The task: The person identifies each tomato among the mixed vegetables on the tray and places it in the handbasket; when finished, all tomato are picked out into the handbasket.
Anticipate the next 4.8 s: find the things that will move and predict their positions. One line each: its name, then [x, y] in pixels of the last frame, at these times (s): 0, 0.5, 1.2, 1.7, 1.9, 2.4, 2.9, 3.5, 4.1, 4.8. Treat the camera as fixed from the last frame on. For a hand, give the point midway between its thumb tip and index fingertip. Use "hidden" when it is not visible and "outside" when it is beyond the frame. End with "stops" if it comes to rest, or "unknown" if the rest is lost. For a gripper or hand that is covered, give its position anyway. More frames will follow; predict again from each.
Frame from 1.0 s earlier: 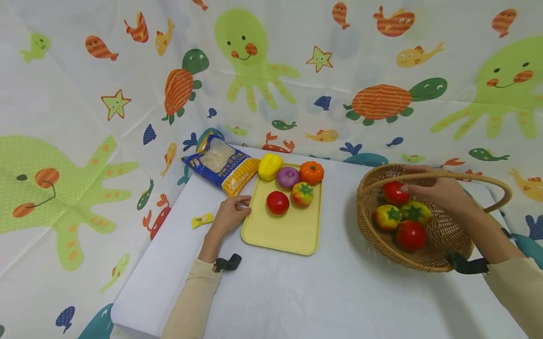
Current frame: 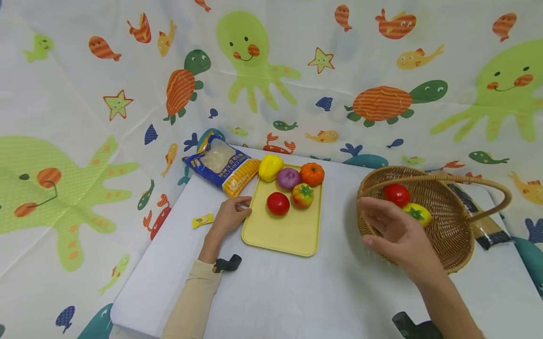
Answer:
yellow-red tomato with green stem: [303, 195] [303, 195] [304, 195] [303, 195] [302, 195] [305, 202] [342, 216] [389, 217] [416, 188] [388, 185]
right hand: [360, 220] [305, 198] [301, 190] [299, 193] [298, 194] [300, 201] [339, 216] [386, 217] [416, 187] [385, 183]

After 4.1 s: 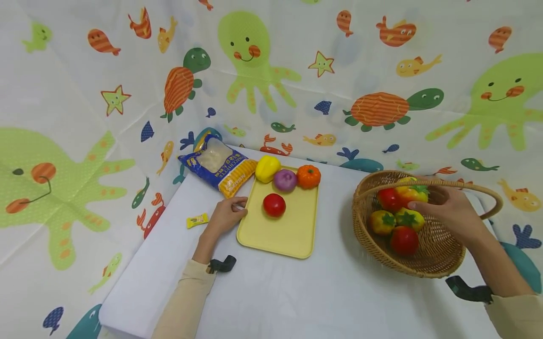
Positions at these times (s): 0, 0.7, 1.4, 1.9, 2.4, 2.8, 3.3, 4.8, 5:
yellow-red tomato with green stem: [411, 192] [385, 188] [373, 202] stops
right hand: [412, 191] [382, 187] [367, 202] [366, 202] [371, 198] [382, 196] [369, 211] [271, 203] [270, 203]

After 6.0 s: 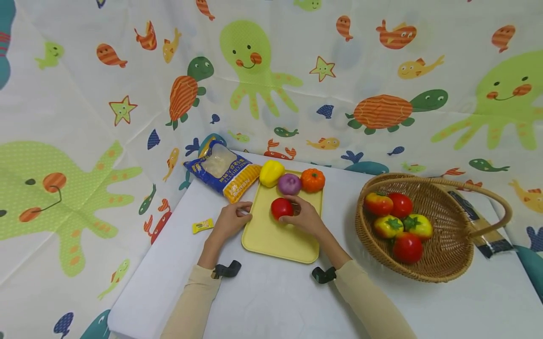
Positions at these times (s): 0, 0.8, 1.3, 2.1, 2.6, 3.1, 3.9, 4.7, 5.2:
red tomato: [282, 209] [294, 208] [315, 213] [383, 216] [404, 203] [410, 187] [403, 193] stops
right hand: [277, 208] [290, 207] [312, 212] [383, 215] [404, 202] [410, 187] [402, 184] [402, 188] [402, 188]

